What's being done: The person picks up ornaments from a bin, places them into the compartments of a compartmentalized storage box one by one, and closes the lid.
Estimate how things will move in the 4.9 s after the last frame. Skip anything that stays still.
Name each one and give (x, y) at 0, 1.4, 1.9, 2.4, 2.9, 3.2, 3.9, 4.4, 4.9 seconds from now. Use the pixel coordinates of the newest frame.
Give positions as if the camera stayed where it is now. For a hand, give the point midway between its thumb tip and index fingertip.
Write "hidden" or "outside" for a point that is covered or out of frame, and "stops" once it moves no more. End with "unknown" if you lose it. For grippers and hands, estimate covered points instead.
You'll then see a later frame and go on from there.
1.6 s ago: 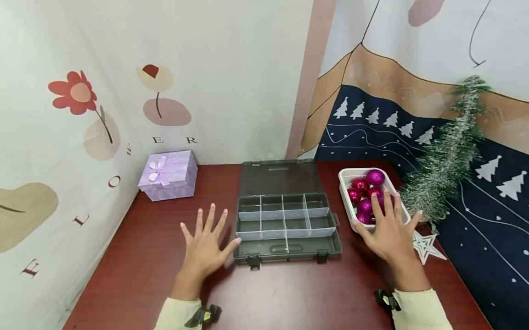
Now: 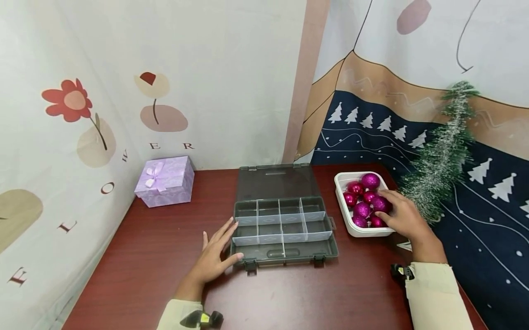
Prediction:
glittery magenta ball ornament: (379, 204) (370, 196) (351, 193) (330, 194) (311, 194) (300, 192) (273, 194) (261, 194) (249, 199)
right hand: (371, 204) (362, 198) (344, 194) (322, 195) (302, 196) (291, 194) (263, 194) (249, 197) (237, 201)

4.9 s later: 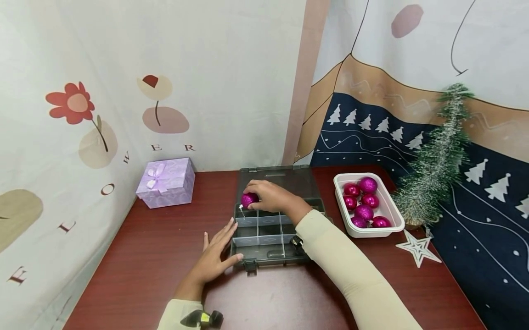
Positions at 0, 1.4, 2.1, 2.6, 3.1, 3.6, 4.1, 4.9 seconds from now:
glittery magenta ball ornament: (250, 200) (247, 210) stops
right hand: (238, 202) (236, 211) (242, 203) (262, 197) (284, 196) (302, 200) (330, 202) (353, 203)

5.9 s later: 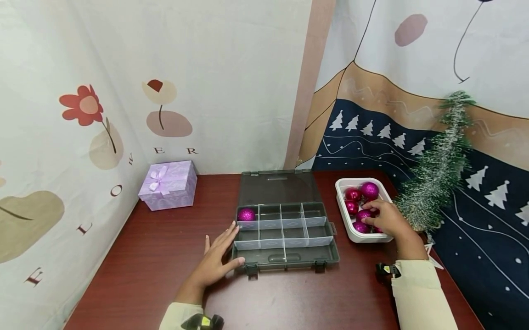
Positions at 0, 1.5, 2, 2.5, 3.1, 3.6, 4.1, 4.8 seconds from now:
glittery magenta ball ornament: (365, 216) (366, 199) (362, 196) (350, 193) (326, 190) (307, 190) (292, 191) (279, 198)
right hand: (357, 215) (358, 198) (355, 193) (343, 191) (318, 188) (299, 189) (285, 190) (272, 197)

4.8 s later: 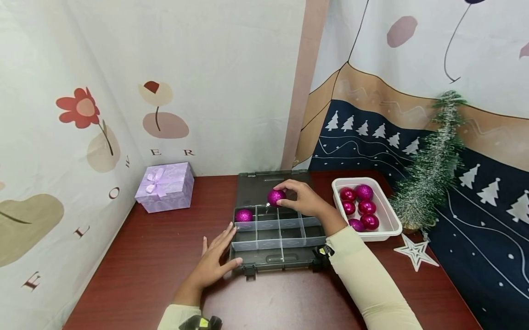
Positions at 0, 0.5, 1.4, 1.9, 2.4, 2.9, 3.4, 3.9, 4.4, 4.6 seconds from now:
glittery magenta ball ornament: (276, 198) (270, 203) (268, 210) (267, 212) stops
right hand: (269, 197) (262, 203) (259, 210) (259, 212) (260, 212) (264, 206) (278, 199) (297, 200) (322, 199) (332, 200)

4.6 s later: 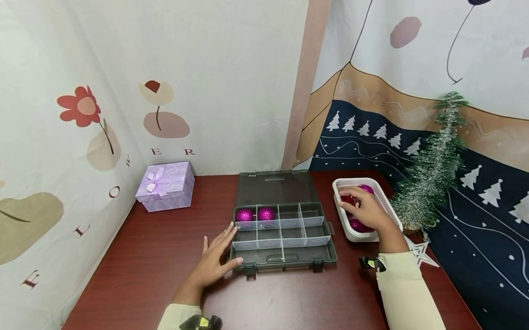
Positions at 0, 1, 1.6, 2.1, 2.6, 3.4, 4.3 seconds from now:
glittery magenta ball ornament: (357, 225) (357, 225) (358, 221) (357, 206) (349, 193) (317, 189) (294, 202)
right hand: (333, 200) (347, 223) (351, 218) (352, 203) (343, 192) (306, 190) (287, 200)

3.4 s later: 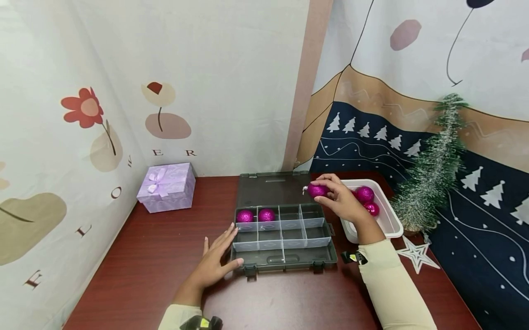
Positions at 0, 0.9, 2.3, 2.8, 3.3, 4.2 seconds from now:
glittery magenta ball ornament: (317, 190) (295, 203) (289, 214) stops
right hand: (307, 191) (288, 201) (283, 210) (297, 199) (322, 191) (353, 189)

